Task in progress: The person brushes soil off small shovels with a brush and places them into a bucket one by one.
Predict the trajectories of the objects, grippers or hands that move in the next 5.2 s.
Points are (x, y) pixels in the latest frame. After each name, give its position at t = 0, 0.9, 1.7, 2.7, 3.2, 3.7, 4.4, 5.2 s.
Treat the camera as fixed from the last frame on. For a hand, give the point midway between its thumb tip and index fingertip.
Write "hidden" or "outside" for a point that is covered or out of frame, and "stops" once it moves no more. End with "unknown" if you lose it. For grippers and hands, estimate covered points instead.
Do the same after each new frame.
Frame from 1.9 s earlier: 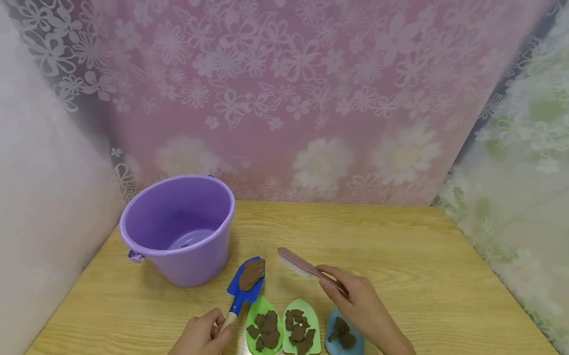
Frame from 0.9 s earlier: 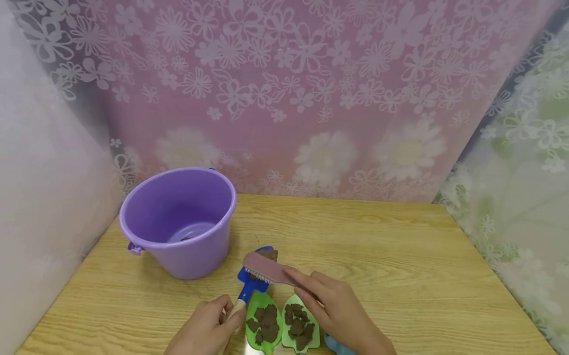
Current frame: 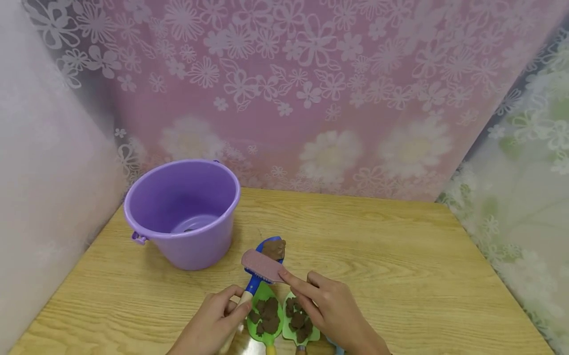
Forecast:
pink brush: (273, 270) (270, 274) (283, 262) (266, 279) (279, 267) (273, 273) (279, 266) (272, 273)
large brown soil clump: (275, 249) (270, 252) (263, 266) (270, 252) (273, 247) stops
left hand: (259, 303) (254, 309) (248, 317) stops
right hand: (292, 281) (293, 286) (303, 278) (290, 292) (303, 283) (298, 286) (303, 281) (298, 287)

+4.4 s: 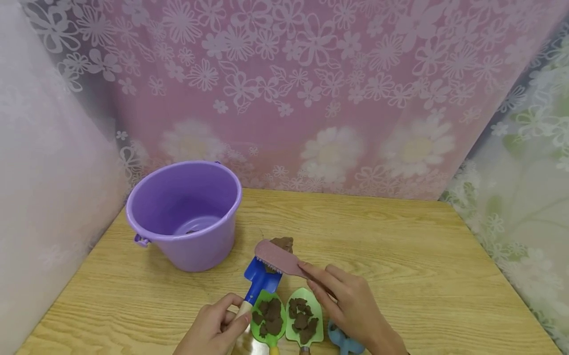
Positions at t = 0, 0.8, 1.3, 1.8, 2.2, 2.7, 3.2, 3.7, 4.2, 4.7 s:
blue shovel with wooden handle: (256, 287) (254, 286) (252, 286) (246, 291) (233, 297) (216, 310) (220, 302) (251, 284) stops
pink brush: (286, 261) (279, 269) (276, 272) (269, 282) (261, 285) (246, 295) (261, 285) (284, 273) stops
large brown soil clump: (282, 245) (280, 244) (281, 244) (275, 244) (259, 251) (237, 261) (246, 252) (273, 310) stops
left hand: (257, 315) (255, 312) (254, 311) (251, 312) (237, 321) (220, 336) (224, 329) (251, 313) (250, 316) (251, 318)
right hand: (310, 275) (305, 281) (302, 284) (294, 292) (286, 296) (273, 303) (286, 295) (305, 285) stops

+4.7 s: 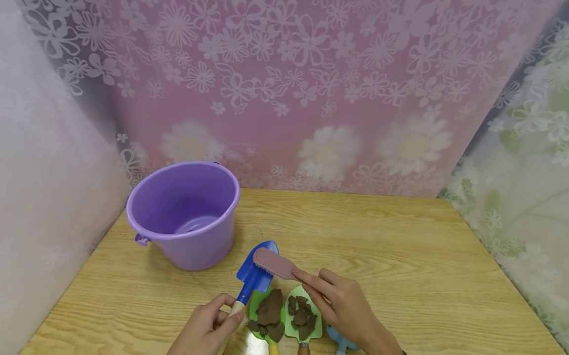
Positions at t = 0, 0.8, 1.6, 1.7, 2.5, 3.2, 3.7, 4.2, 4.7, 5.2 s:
blue shovel with wooden handle: (249, 285) (249, 285) (213, 249) (209, 244) (195, 221) (194, 212) (189, 201) (191, 198) (195, 197) (195, 201)
pink brush: (284, 267) (277, 273) (302, 269) (304, 270) (310, 277) (310, 280) stops
left hand: (249, 314) (251, 312) (215, 277) (211, 272) (200, 241) (198, 230) (194, 218) (195, 212) (196, 212) (190, 215)
right hand: (305, 279) (302, 285) (323, 278) (325, 279) (330, 287) (329, 289) stops

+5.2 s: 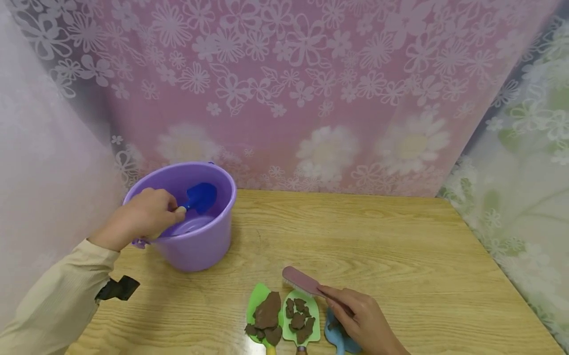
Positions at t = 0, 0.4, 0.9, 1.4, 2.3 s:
blue shovel with wooden handle: (190, 204) (191, 216) (195, 221) (201, 236) (194, 249)
purple plastic bucket: (181, 216) (181, 216) (181, 216) (180, 225) (183, 233)
left hand: (186, 217) (187, 223) (191, 228) (200, 244) (192, 251)

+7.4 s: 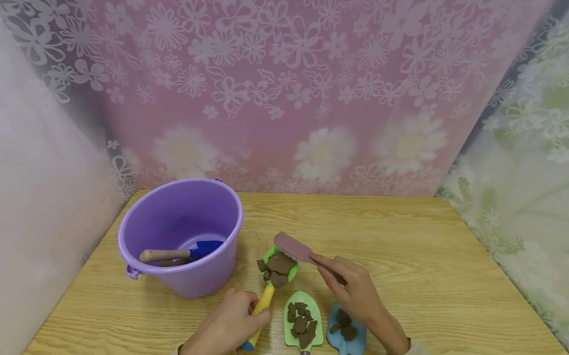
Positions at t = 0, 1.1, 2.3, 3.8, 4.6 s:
pink brush: (302, 252) (296, 263) (295, 265) (303, 257) (305, 254)
large brown soil clump: (282, 263) (284, 258) (291, 245) (300, 238) (302, 237)
right hand: (321, 265) (321, 272) (320, 276) (325, 268) (327, 267)

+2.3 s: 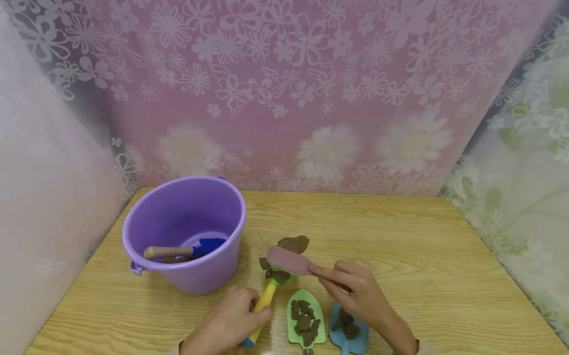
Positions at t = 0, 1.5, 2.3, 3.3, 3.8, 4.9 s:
pink brush: (298, 263) (306, 255) (307, 252) (307, 252) (287, 270) (299, 261)
large brown soil clump: (294, 244) (304, 237) (306, 236) (306, 260) stops
right hand: (323, 275) (328, 267) (330, 266) (326, 266) (307, 282) (320, 273)

